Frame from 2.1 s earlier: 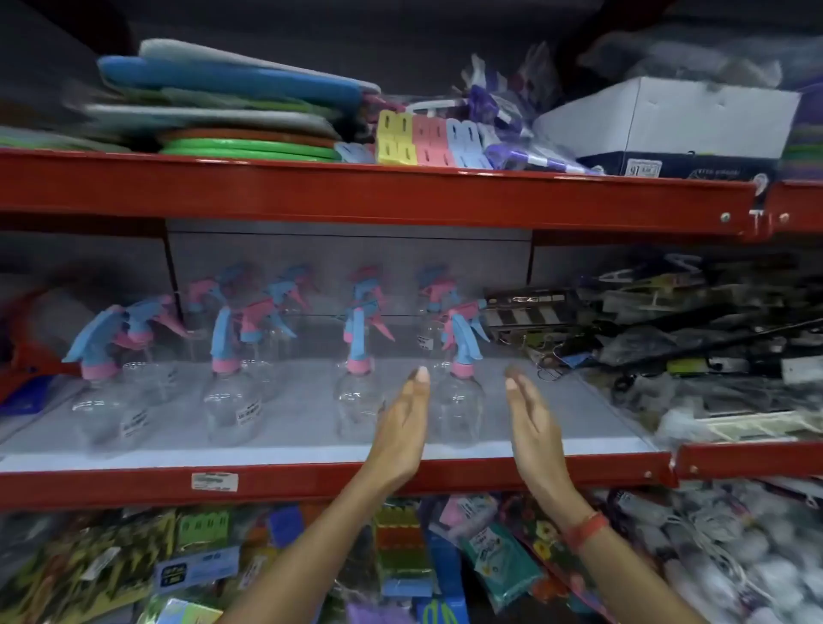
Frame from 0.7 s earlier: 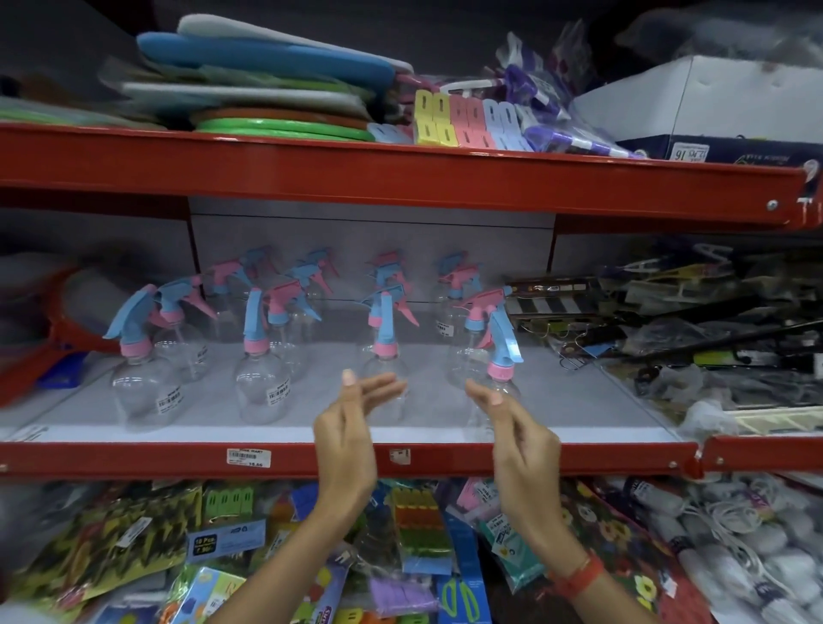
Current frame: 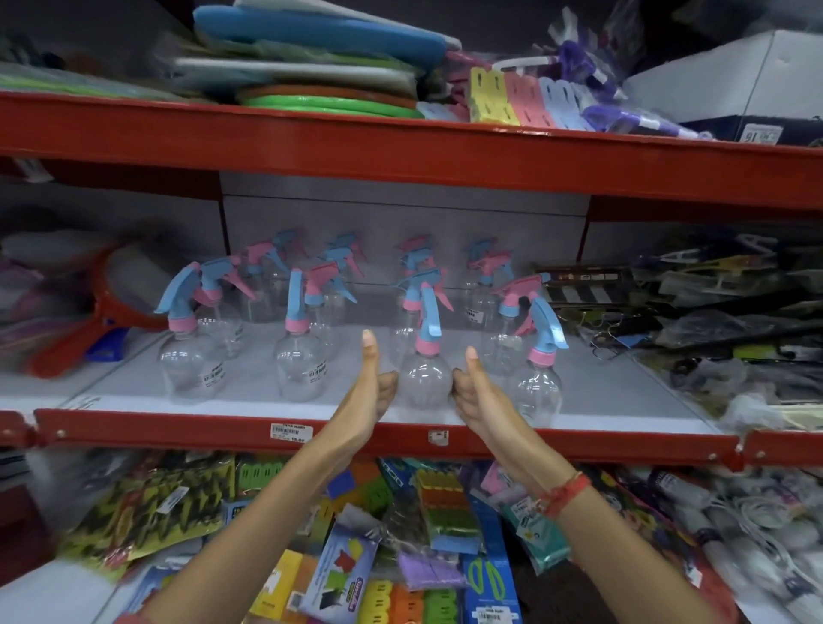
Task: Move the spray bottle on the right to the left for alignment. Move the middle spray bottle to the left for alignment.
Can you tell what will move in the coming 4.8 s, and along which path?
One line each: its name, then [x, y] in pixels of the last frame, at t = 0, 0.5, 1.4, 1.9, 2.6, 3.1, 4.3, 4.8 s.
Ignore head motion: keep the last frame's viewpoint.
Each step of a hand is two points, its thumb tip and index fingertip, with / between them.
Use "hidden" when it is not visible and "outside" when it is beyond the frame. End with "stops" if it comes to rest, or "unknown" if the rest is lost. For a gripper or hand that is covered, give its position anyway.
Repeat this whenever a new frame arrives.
clear spray bottle with blue and pink head: [300, 347] [300, 347] [287, 350] [280, 367] stops
clear spray bottle with blue and pink head: [189, 347] [189, 347] [189, 347] [189, 347] [189, 347] [189, 347] [171, 360] [166, 360]
left hand: [373, 335]/[396, 370] [366, 347]/[391, 375] [207, 321]/[263, 343] [179, 337]/[259, 361] [67, 331]/[117, 333] [37, 325]/[133, 345] [46, 330]/[128, 360] [42, 317]/[128, 358]
right hand: [462, 350]/[438, 370] [461, 358]/[450, 374] [306, 338]/[307, 348] [304, 359]/[306, 367] [187, 334]/[219, 333] [178, 335]/[206, 347] [192, 326]/[206, 351] [186, 332]/[203, 358]

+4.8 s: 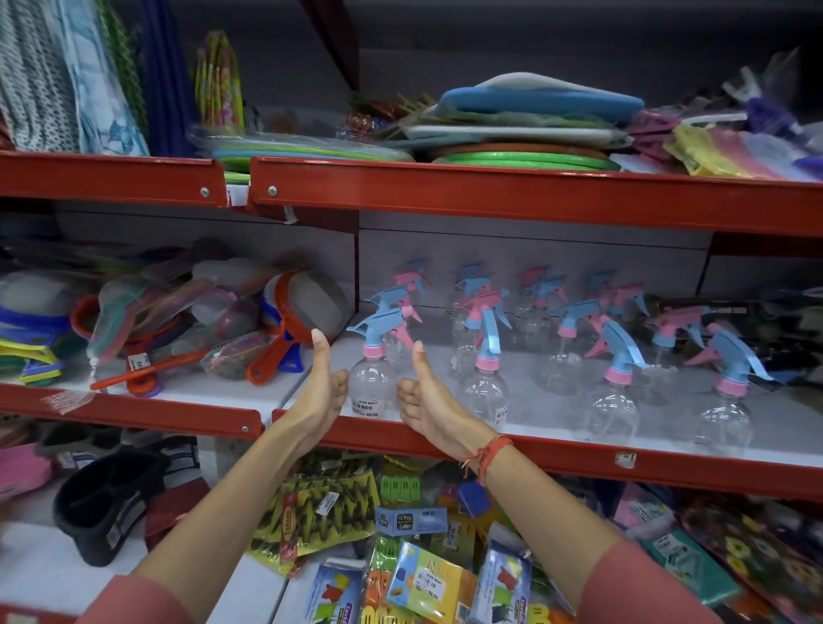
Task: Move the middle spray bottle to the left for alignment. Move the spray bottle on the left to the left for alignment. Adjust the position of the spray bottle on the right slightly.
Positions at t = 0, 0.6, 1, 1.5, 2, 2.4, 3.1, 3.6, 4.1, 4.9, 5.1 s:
left hand: [318, 331]/[343, 368] [322, 366]/[348, 367] [450, 365]/[463, 382] [453, 349]/[457, 375] [448, 344]/[458, 368] [459, 350]/[461, 369] [602, 387]/[588, 390] [613, 366]/[595, 379] [586, 353]/[572, 379] [581, 361]/[577, 388] [586, 364]/[580, 393]
right hand: [415, 348]/[402, 371] [463, 368]/[432, 379] [540, 365]/[518, 375] [532, 350]/[499, 381] [537, 348]/[520, 391] [542, 349]/[507, 405] [692, 381]/[656, 386] [672, 354]/[611, 385] [697, 370]/[630, 399] [703, 374]/[634, 404] [707, 375]/[638, 405]

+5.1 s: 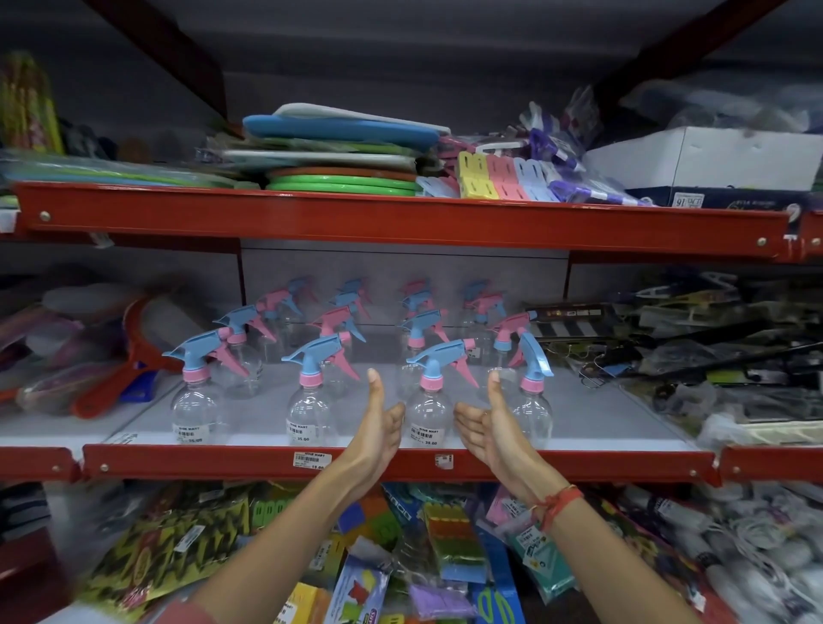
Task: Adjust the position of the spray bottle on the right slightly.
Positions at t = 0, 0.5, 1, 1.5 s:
left hand: [376, 374]/[402, 401] [435, 392]/[472, 401] [495, 384]/[509, 418] [488, 371]/[499, 388]
right hand: [492, 376]/[458, 408] [560, 408]/[531, 425] [587, 364]/[542, 394] [605, 380]/[553, 417]

